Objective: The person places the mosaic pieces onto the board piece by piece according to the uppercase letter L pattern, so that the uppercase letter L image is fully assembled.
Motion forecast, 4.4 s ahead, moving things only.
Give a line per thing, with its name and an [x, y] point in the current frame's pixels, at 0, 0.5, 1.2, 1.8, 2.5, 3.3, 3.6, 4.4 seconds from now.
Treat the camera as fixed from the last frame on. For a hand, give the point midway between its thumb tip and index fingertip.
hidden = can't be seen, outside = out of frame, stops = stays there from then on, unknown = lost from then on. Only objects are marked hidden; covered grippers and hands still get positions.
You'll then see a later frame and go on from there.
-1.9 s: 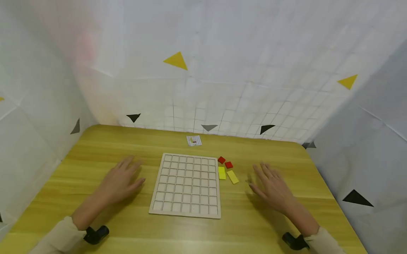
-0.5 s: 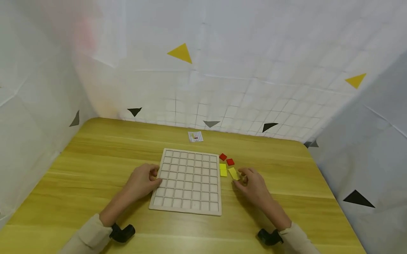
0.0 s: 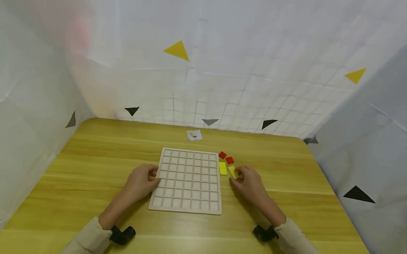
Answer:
yellow square mosaic tile: [235, 175] [234, 175] [237, 175] [236, 176] [229, 175] [222, 172] [220, 171] [217, 173]
right hand: [236, 175] [237, 174] [238, 175] [237, 176] [230, 176] [223, 173] [220, 172] [218, 173]

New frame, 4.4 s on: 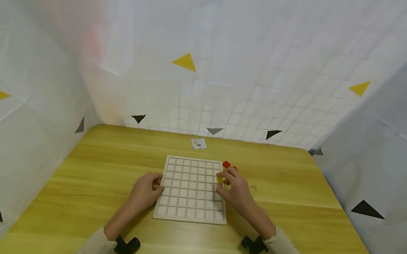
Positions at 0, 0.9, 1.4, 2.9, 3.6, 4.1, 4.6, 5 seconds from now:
yellow square mosaic tile: [221, 181] [213, 178] [211, 176] [198, 173] [194, 172] [192, 171] stops
right hand: [222, 181] [214, 178] [212, 177] [199, 174] [196, 173] [193, 171] stops

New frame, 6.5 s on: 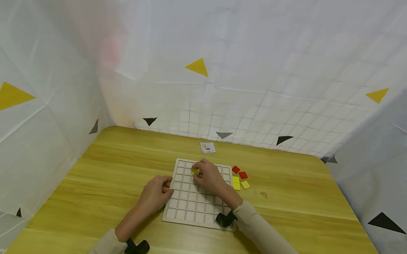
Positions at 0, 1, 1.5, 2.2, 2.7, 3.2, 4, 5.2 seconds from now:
right hand: [197, 173] [212, 168] [227, 168] [241, 173] [248, 179] [250, 183] [248, 186] [251, 187]

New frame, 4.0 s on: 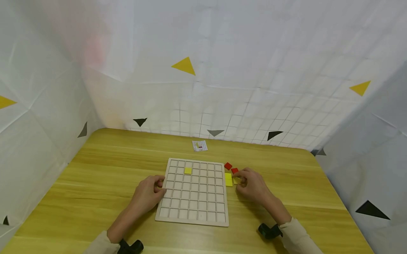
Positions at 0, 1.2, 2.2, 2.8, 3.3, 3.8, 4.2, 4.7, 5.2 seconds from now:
yellow square mosaic tile: [237, 181] [240, 182] [237, 179] [234, 177] [230, 176] [227, 176] [223, 176] [219, 175] [215, 174]
right hand: [240, 182] [243, 183] [241, 181] [237, 179] [233, 178] [230, 178] [226, 177] [222, 177] [218, 176]

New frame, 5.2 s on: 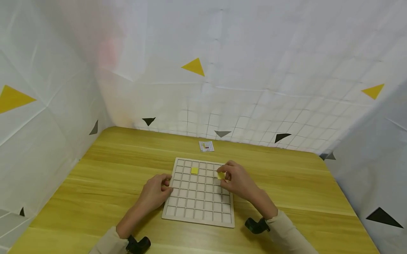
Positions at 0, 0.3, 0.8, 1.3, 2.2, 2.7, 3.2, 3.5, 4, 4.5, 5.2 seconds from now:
yellow square mosaic tile: [221, 175] [219, 175] [215, 174] [211, 175] [201, 176] [197, 177] [194, 178] stops
right hand: [224, 177] [222, 177] [218, 176] [214, 176] [203, 177] [199, 178] [197, 179] [196, 178] [196, 178] [196, 179] [201, 180]

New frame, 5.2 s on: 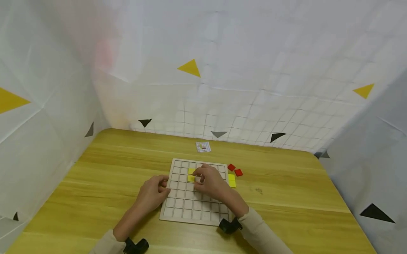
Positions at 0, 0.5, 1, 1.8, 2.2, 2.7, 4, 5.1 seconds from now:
right hand: [198, 180] [208, 180] [220, 181] [231, 184] [234, 186] stops

